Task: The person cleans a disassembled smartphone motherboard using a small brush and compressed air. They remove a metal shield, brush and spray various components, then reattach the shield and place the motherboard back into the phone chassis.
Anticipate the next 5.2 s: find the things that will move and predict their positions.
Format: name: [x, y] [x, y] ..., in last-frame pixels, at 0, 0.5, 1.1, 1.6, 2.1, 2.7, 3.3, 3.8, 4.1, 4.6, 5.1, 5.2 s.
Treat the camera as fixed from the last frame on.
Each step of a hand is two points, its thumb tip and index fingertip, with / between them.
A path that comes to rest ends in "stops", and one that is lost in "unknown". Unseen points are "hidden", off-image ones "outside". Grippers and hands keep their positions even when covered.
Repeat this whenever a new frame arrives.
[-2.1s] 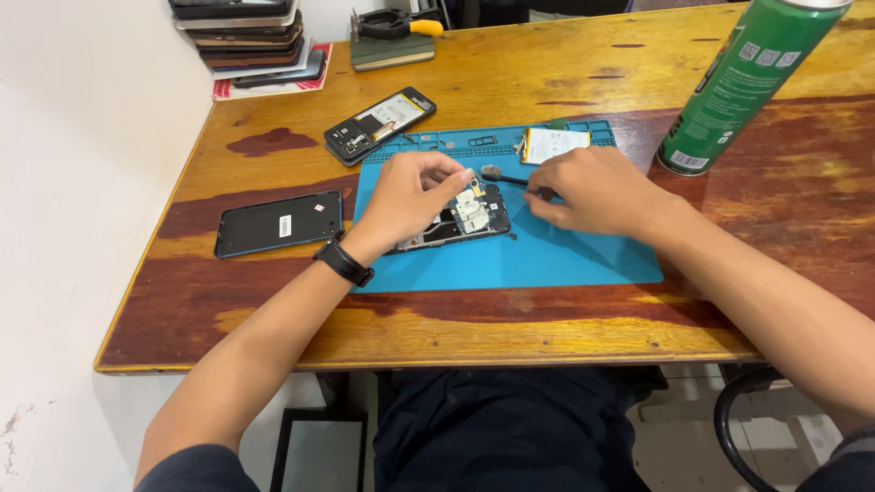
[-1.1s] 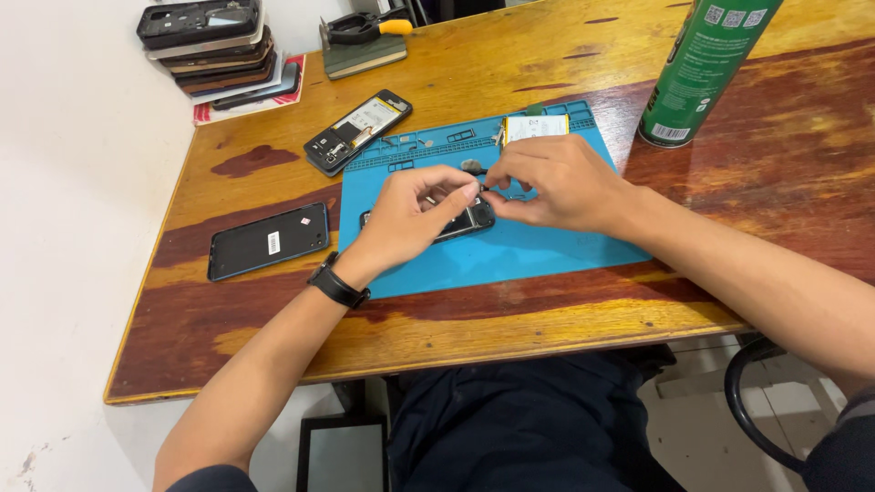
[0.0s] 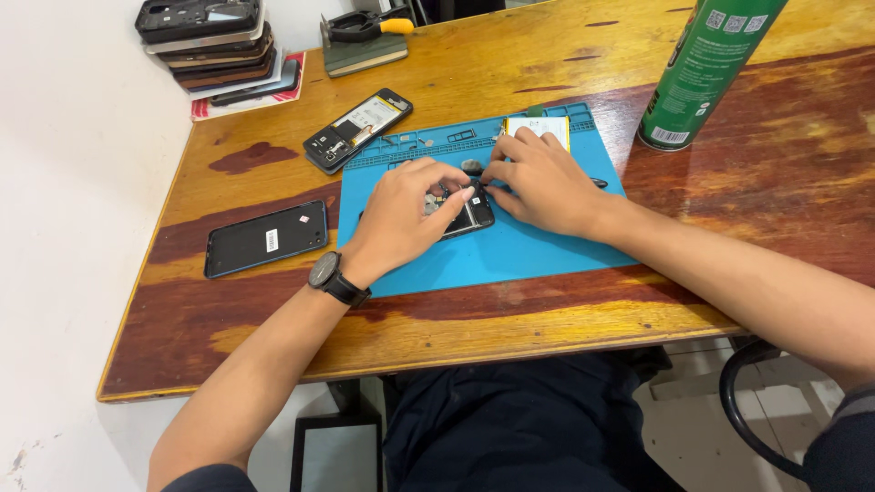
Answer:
small black brush: [481, 171] [481, 171] [481, 171] [481, 171] [481, 171] [481, 171] [481, 171] [481, 171] [540, 173] [522, 104] [523, 145] [518, 142]
tiny camera module: [477, 182] [473, 178] [472, 177] [473, 177] [473, 175] [474, 176] [479, 185] [477, 180] [474, 176] [463, 166] [453, 157] [447, 152]
left hand: [470, 196]/[462, 184] [469, 197]/[466, 173] [468, 185]/[465, 182] [470, 190]/[469, 176] [470, 186]/[469, 166] [471, 191]/[468, 170] [474, 196]/[473, 176] [474, 194]/[471, 173] [473, 189]/[468, 172] [461, 178]/[457, 159] [449, 166]/[453, 150] [439, 162]/[450, 143]
right hand: [493, 196]/[489, 185] [486, 183]/[487, 181] [481, 179]/[478, 184] [482, 177]/[477, 181] [482, 175]/[477, 185] [484, 175]/[481, 185] [490, 181]/[489, 188] [494, 157]/[489, 178] [526, 182]/[534, 172] [525, 112]/[529, 130] [507, 153]/[527, 170] [503, 150]/[523, 161]

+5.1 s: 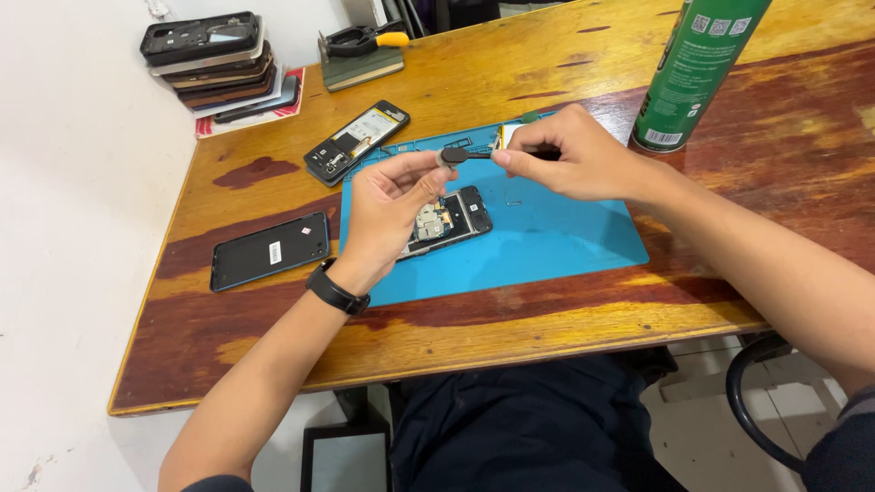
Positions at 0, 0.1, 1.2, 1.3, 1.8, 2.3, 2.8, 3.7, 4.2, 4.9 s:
small black brush: [503, 154] [498, 152] [489, 153] [489, 151] [506, 123] [492, 149] [488, 159] [488, 157] [485, 157] [484, 166]
tiny camera module: [447, 165] [441, 160] [427, 154] [427, 152] [426, 144] [428, 149] [428, 157] [435, 155] [464, 180] [462, 191]
left hand: [442, 174]/[447, 158] [433, 171]/[444, 151] [420, 161]/[433, 147] [419, 161]/[431, 147] [413, 156]/[426, 144] [417, 157]/[431, 152] [425, 167]/[420, 152] [429, 165]/[440, 160] [454, 182]/[461, 179] [456, 193]/[464, 189]
right hand: [499, 160]/[521, 175] [496, 157]/[516, 167] [487, 163]/[501, 154] [487, 161]/[502, 151] [503, 128]/[518, 129] [489, 155]/[503, 154] [483, 164]/[500, 181] [483, 170]/[477, 161] [477, 186]/[473, 189] [479, 193]/[474, 201]

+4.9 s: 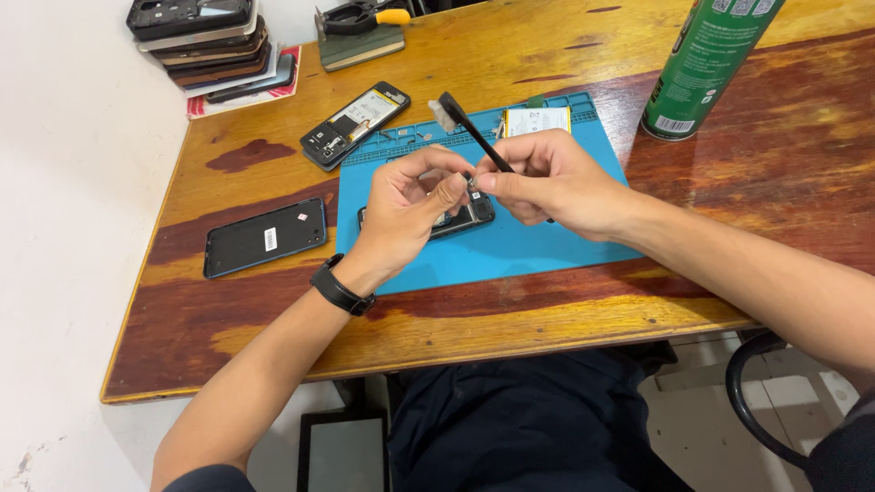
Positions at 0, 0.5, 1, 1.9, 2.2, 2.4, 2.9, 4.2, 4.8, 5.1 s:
small black brush: [492, 153] [489, 142] [484, 148] [487, 155] [488, 156] [494, 144] [483, 160] [528, 160] [492, 149] [492, 149]
tiny camera module: [469, 179] [428, 144] [419, 137] [421, 139] [416, 139] [416, 137] [423, 148] [446, 157] [468, 176] [473, 172]
left hand: [463, 180]/[470, 176] [422, 146]/[430, 137] [417, 142]/[420, 132] [417, 144]/[421, 137] [411, 140]/[418, 134] [408, 137]/[416, 132] [421, 150]/[433, 145] [435, 158]/[450, 152] [465, 183]/[479, 179] [455, 202]/[442, 176]
right hand: [486, 181]/[481, 189] [498, 138]/[496, 184] [486, 154]/[497, 181] [484, 163]/[503, 180] [485, 162]/[499, 173] [491, 149]/[504, 164] [480, 168]/[490, 179] [517, 164]/[533, 141] [483, 193]/[477, 177] [485, 183]/[482, 172]

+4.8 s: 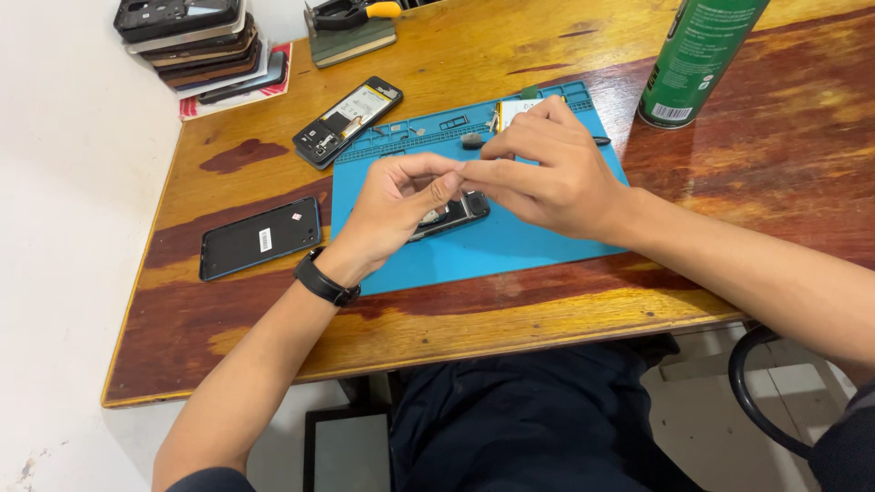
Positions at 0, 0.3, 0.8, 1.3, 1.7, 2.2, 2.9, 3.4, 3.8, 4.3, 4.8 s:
tiny camera module: [458, 171] [463, 167] [460, 177] [457, 167] [466, 164] [466, 157] [467, 155] [467, 155] [466, 156] hidden hidden
phone motherboard: [431, 210] [431, 210] [426, 197] [429, 189] [437, 167] [429, 162] [439, 171] stops
left hand: [456, 177]/[471, 173] [446, 197]/[434, 171] [444, 237]/[424, 173] [433, 191]/[438, 159] [440, 170]/[439, 133] [436, 154]/[440, 126] [448, 168]/[451, 135] [457, 179]/[454, 136] stops
right hand: [474, 188]/[466, 171] [475, 177]/[471, 166] [474, 186]/[466, 172] [480, 180]/[464, 163] [478, 177]/[471, 158] [476, 164]/[473, 152] [473, 172]/[472, 146] [476, 173]/[472, 146] [474, 176]/[471, 150] [477, 178]/[476, 177] [476, 177]/[475, 174]

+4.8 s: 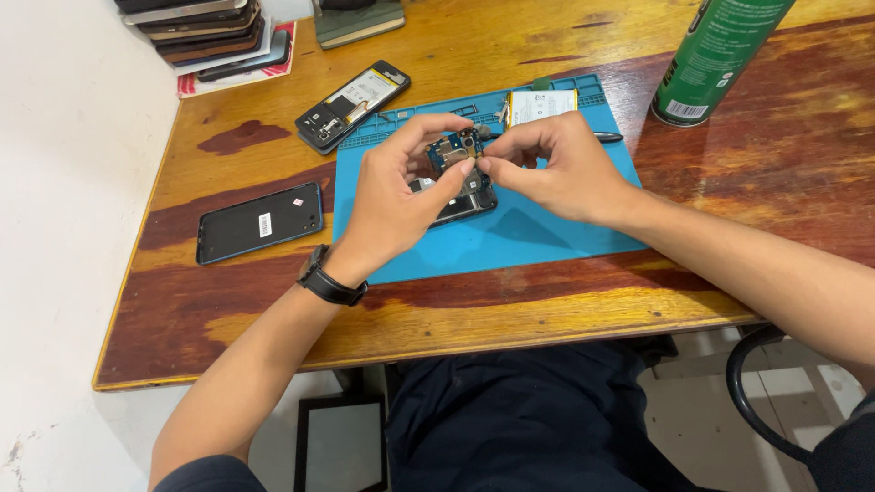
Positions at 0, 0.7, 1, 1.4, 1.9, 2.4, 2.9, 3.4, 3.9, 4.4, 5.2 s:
phone motherboard: [457, 161] [456, 164] [458, 162] [458, 158] [456, 159] [457, 161] [459, 162] [458, 163] [458, 164] [464, 180] [461, 167]
left hand: [469, 168]/[465, 128] [470, 170]/[462, 132] [468, 172]/[461, 122] [467, 168]/[466, 117] [466, 168]/[462, 122] [469, 170]/[465, 124] [468, 170]/[466, 126] [469, 171]/[463, 132] [469, 171]/[463, 133] [469, 191]/[473, 149] [466, 176]/[467, 139]
right hand: [486, 169]/[485, 166] [483, 164]/[483, 163] [484, 160]/[484, 159] [489, 159]/[486, 161] [487, 157]/[489, 159] [486, 165]/[489, 161] [486, 163]/[488, 159] [485, 167]/[487, 163] [485, 174]/[487, 173] [497, 191]/[496, 192] [489, 176]/[489, 181]

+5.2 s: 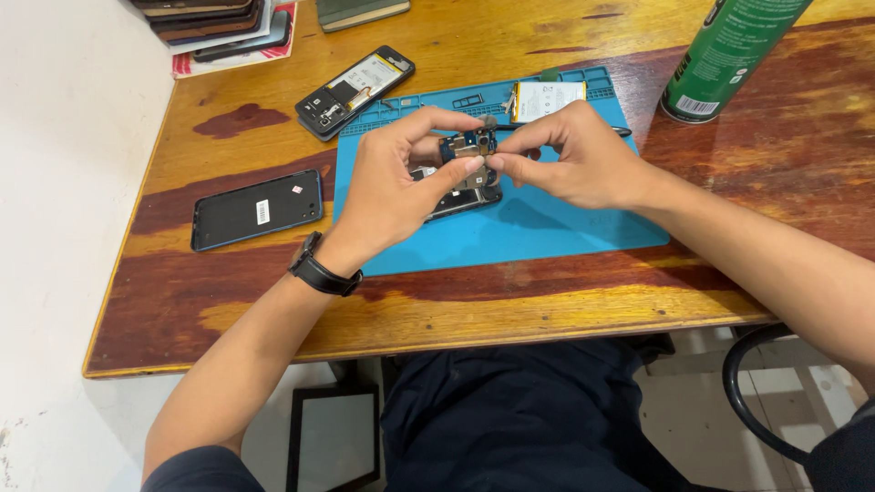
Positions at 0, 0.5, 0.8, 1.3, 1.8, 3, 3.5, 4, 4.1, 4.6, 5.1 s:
left hand: [475, 164]/[477, 127] [474, 160]/[477, 122] [473, 158]/[477, 122] [477, 160]/[478, 119] [471, 162]/[475, 125] [473, 149]/[457, 116] [478, 154]/[462, 119] [483, 156]/[486, 140] [488, 161]/[488, 142] [482, 150]/[487, 140] [481, 152]/[483, 147]
right hand: [497, 166]/[496, 171] [498, 167]/[496, 164] [496, 165]/[498, 162] [496, 162]/[498, 169] [497, 163]/[500, 172] [495, 156]/[489, 151] [495, 154]/[489, 148] [500, 162]/[498, 156] [503, 163]/[500, 160] [509, 145]/[501, 146] [506, 144]/[494, 152]

